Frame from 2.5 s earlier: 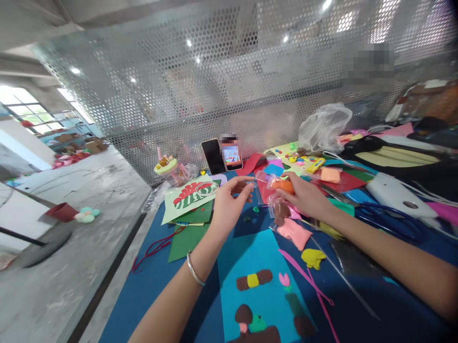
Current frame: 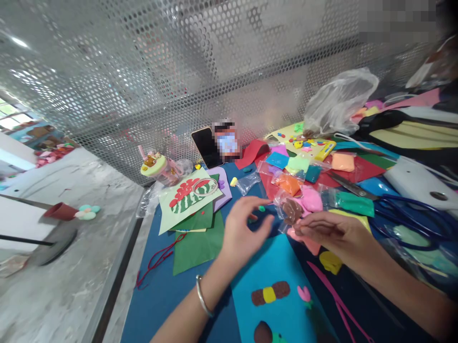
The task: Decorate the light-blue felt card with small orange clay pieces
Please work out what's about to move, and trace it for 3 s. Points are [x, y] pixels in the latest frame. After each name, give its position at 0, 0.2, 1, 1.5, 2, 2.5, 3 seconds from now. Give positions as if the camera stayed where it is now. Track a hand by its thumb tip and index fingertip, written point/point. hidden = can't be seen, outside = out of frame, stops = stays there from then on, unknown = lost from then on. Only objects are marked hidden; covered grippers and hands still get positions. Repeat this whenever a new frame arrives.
yellow clay lump: [331, 261] [331, 261] [341, 257] [316, 221] [277, 202] [258, 190] [259, 191]
left hand: [269, 217]/[271, 205] [238, 196]/[241, 192] [335, 263]/[342, 254] [311, 222]/[311, 220] [272, 202]/[273, 203] [255, 193]/[256, 193] [257, 194]/[261, 190]
right hand: [301, 228]/[299, 228] [309, 217]/[308, 218] [331, 210]/[327, 224] [339, 198]/[329, 196] [365, 183]/[353, 182] [345, 188]/[335, 185] [373, 206]/[369, 202]

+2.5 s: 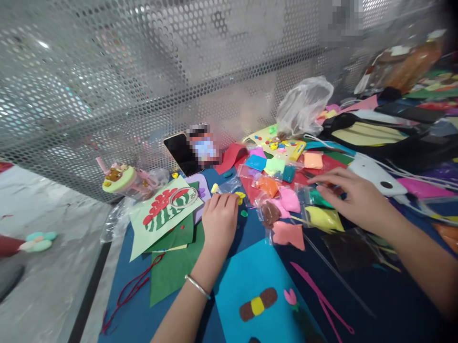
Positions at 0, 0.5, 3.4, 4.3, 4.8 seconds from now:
bag of pale orange clay: [313, 161] [313, 161] [310, 243] [300, 236] [300, 237]
left hand: [237, 200]/[238, 200] [238, 201]/[242, 197] [280, 239]/[285, 243] [309, 263]/[302, 271] [315, 275]/[306, 279]
right hand: [318, 188]/[309, 185] [342, 202]/[338, 198] [324, 254]/[313, 231] [307, 255]/[312, 259] unknown

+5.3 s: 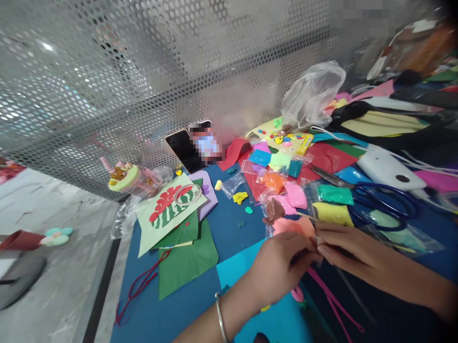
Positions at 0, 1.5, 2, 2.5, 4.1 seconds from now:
bag of pale orange clay: [308, 231] [304, 241] [307, 241] [305, 235] [301, 231]
left hand: [317, 258]/[322, 264] [324, 270]/[325, 269] [332, 281]/[325, 279] [317, 275]/[318, 276] [312, 262]/[309, 267]
right hand: [322, 249]/[314, 256] [331, 260]/[320, 252] [329, 263]/[319, 275] [322, 261]/[325, 272] [316, 255]/[324, 280]

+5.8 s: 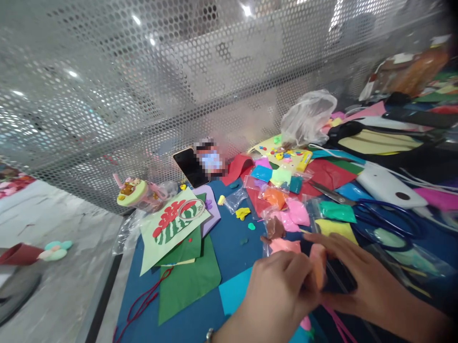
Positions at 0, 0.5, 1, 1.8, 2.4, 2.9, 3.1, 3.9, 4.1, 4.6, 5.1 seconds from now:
bag of pale orange clay: [318, 265] [320, 263] [318, 266] [321, 267] [325, 272] [323, 272] [326, 272] [322, 264] stops
small pale orange clay piece: hidden hidden hidden hidden hidden hidden hidden hidden hidden [184, 195] [211, 208]
left hand: [303, 272]/[307, 289] [315, 271]/[310, 263] [301, 268]/[306, 268] [305, 267]/[304, 267] [315, 274]/[314, 270] [301, 279]/[299, 275] [301, 287]/[299, 284] [191, 206]/[193, 228] [187, 200]/[191, 212] [188, 200]/[188, 193] [225, 224]/[223, 251]
right hand: [316, 287]/[311, 246] [317, 266]/[311, 258] [316, 269]/[315, 269] [319, 267]/[321, 273] [321, 275]/[323, 276] [324, 278]/[320, 274] [322, 277]/[318, 271] [225, 191]/[222, 183] [223, 186]/[222, 179] [223, 192]/[221, 183] [241, 220]/[242, 231]

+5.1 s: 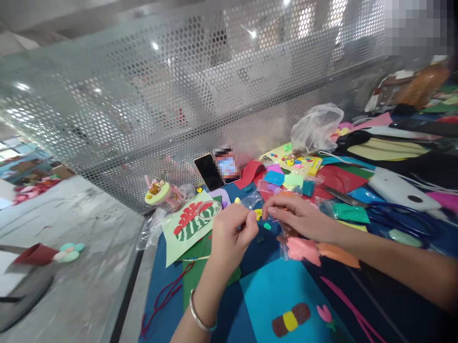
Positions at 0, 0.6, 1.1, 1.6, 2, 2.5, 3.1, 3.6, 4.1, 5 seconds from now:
small pale orange clay piece: [237, 200] [267, 214] [271, 211] [269, 209] [267, 206] [266, 206] [267, 206] [269, 211] [272, 212] [272, 287]
left hand: [253, 211]/[251, 234] [270, 215]/[269, 223] [273, 216]/[269, 205] [271, 215]/[274, 204] [266, 209]/[267, 205] [267, 209]/[268, 209] [266, 211]/[272, 203] [268, 217]/[271, 201] [274, 216]/[278, 205] [272, 292]/[274, 284]
right hand: [264, 210]/[264, 222] [271, 208]/[266, 218] [268, 213]/[272, 214] [268, 208]/[268, 217] [267, 209]/[264, 210] [267, 209]/[268, 211] [266, 208]/[268, 215] [269, 207]/[274, 222] [270, 209]/[272, 220] [305, 288]/[290, 295]

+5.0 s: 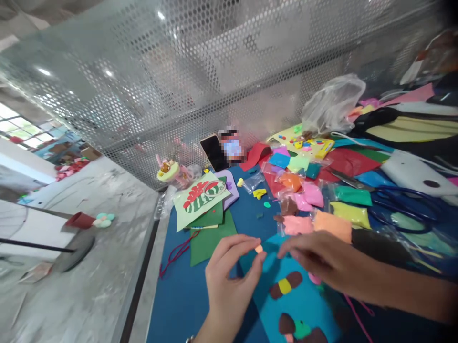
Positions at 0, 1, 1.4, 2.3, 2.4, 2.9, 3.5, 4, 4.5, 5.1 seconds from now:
small pale orange clay piece: [259, 249] [274, 283] [278, 282] [279, 281] [279, 281] [274, 278] [276, 279] [276, 278] hidden hidden
left hand: [259, 252]/[260, 246] [276, 285]/[278, 277] [278, 284]/[280, 276] [275, 282]/[278, 282] [274, 281]/[278, 280] [269, 283]/[273, 278] [272, 296]/[276, 280] [271, 296]/[276, 277] [273, 296]/[277, 276] [275, 296]/[278, 280]
right hand: [289, 253]/[277, 258] [295, 273]/[272, 269] [295, 266]/[272, 261] [298, 271]/[276, 267] [298, 271]/[276, 267] [303, 280]/[281, 279] [297, 284]/[282, 279] [296, 280]/[284, 280] [295, 277]/[282, 277] [300, 275]/[280, 265]

